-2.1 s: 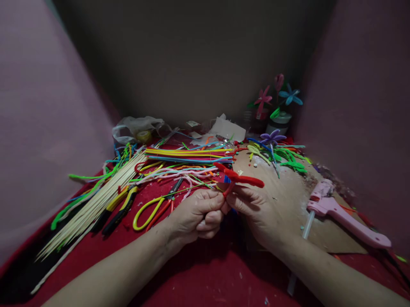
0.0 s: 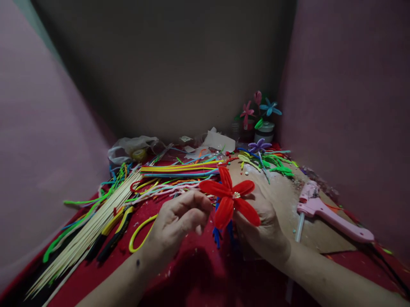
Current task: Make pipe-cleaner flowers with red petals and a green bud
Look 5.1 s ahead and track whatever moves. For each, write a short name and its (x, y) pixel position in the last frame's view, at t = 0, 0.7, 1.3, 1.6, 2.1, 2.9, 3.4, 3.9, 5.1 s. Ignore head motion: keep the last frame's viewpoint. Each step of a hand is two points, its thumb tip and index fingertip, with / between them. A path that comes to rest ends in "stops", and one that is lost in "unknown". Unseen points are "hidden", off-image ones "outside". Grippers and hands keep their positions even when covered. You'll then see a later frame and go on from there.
red pipe-cleaner flower on a thin stem: (231, 195) (227, 201) (227, 197) (234, 187) (229, 186) (227, 187) (229, 191) stops
left hand: (206, 210)/(212, 211) (219, 225)/(222, 237) (218, 222)/(221, 227) (207, 200)/(211, 202) (226, 217)/(221, 203) (220, 205)/(222, 212) (219, 209)/(221, 218) (217, 214)/(223, 210) (218, 207)/(218, 223)
right hand: (230, 207)/(234, 227) (225, 214)/(226, 232) (225, 211)/(224, 227) (226, 200)/(221, 199) (224, 202)/(221, 199) (218, 206)/(211, 193) (219, 209)/(212, 198) (219, 207)/(215, 201) (218, 207)/(214, 196)

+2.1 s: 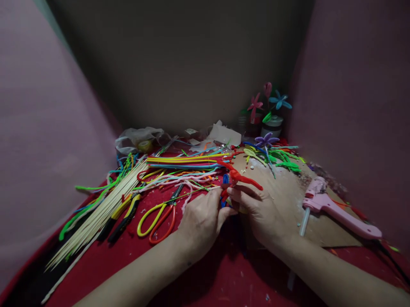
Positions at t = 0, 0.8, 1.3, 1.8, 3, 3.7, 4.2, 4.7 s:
red pipe-cleaner flower on a thin stem: (236, 177) (234, 178) (237, 182) (236, 182) (235, 183) (236, 186) (236, 185) (234, 189)
left hand: (232, 207)/(227, 193) (227, 195)/(228, 202) (225, 198)/(227, 207) (223, 203)/(229, 200) (225, 196)/(224, 212) (226, 199)/(226, 211) (228, 200)/(234, 198) (227, 201)/(225, 216)
right hand: (230, 192)/(228, 189) (225, 195)/(218, 183) (225, 198)/(219, 188) (226, 197)/(221, 191) (224, 197)/(220, 186) (224, 198)/(218, 191) (230, 198)/(218, 197) (230, 199)/(221, 214)

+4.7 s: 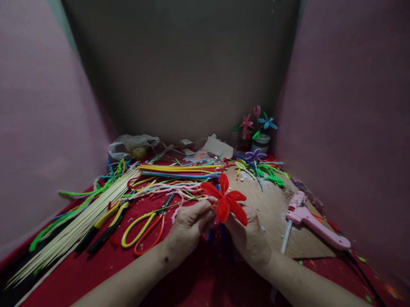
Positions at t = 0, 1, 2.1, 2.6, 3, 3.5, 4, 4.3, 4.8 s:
red pipe-cleaner flower on a thin stem: (224, 199) (224, 196) (221, 191) (224, 190) (221, 188) (226, 193) stops
left hand: (217, 211)/(214, 225) (216, 212)/(214, 229) (212, 206)/(210, 220) (214, 213)/(216, 213) (212, 210)/(214, 218) (218, 211)/(220, 219) (212, 211)/(216, 213) (221, 210)/(222, 210) (215, 212)/(214, 221)

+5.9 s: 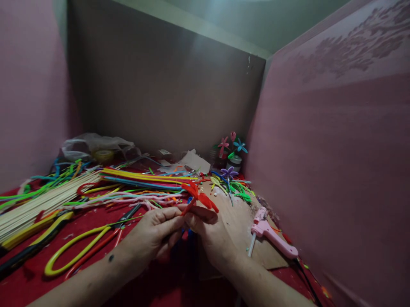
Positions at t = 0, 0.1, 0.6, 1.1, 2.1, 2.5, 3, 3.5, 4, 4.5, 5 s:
left hand: (190, 215)/(186, 230) (190, 216)/(184, 232) (191, 223)/(184, 234) (182, 223)/(185, 225) (187, 217)/(183, 222) (189, 217)/(182, 230) (186, 221)/(185, 229) (180, 222)/(181, 230) (186, 217)/(184, 223) (185, 217)/(186, 223) (188, 216)/(193, 214)
right hand: (186, 216)/(180, 205) (187, 216)/(181, 205) (188, 216)/(185, 209) (187, 213)/(185, 207) (184, 214)/(177, 206) (185, 215)/(180, 209) (186, 216)/(182, 213) (184, 218)/(184, 215) (184, 218)/(179, 207) stops

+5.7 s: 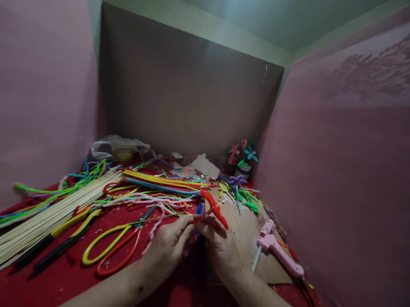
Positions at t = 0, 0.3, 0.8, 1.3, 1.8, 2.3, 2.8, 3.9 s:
left hand: (196, 226)/(201, 229) (187, 229)/(196, 230) (199, 223)/(195, 232) (198, 227)/(193, 238) (194, 230)/(197, 224) (196, 228)/(199, 231) (199, 233)/(196, 240) (194, 227)/(198, 231)

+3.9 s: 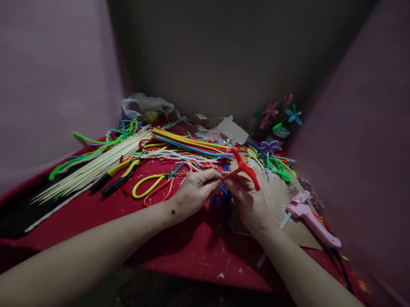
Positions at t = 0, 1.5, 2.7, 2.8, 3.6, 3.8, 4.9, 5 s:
small yellowish tape roll: hidden hidden (224, 180) (228, 183) hidden hidden (228, 191) (229, 194)
left hand: (221, 183)/(225, 186) (226, 184)/(220, 194) (218, 173)/(220, 179) (217, 171)/(219, 179) (221, 186)/(221, 185) (220, 182)/(221, 185) (226, 180)/(222, 184) (226, 180)/(222, 184)

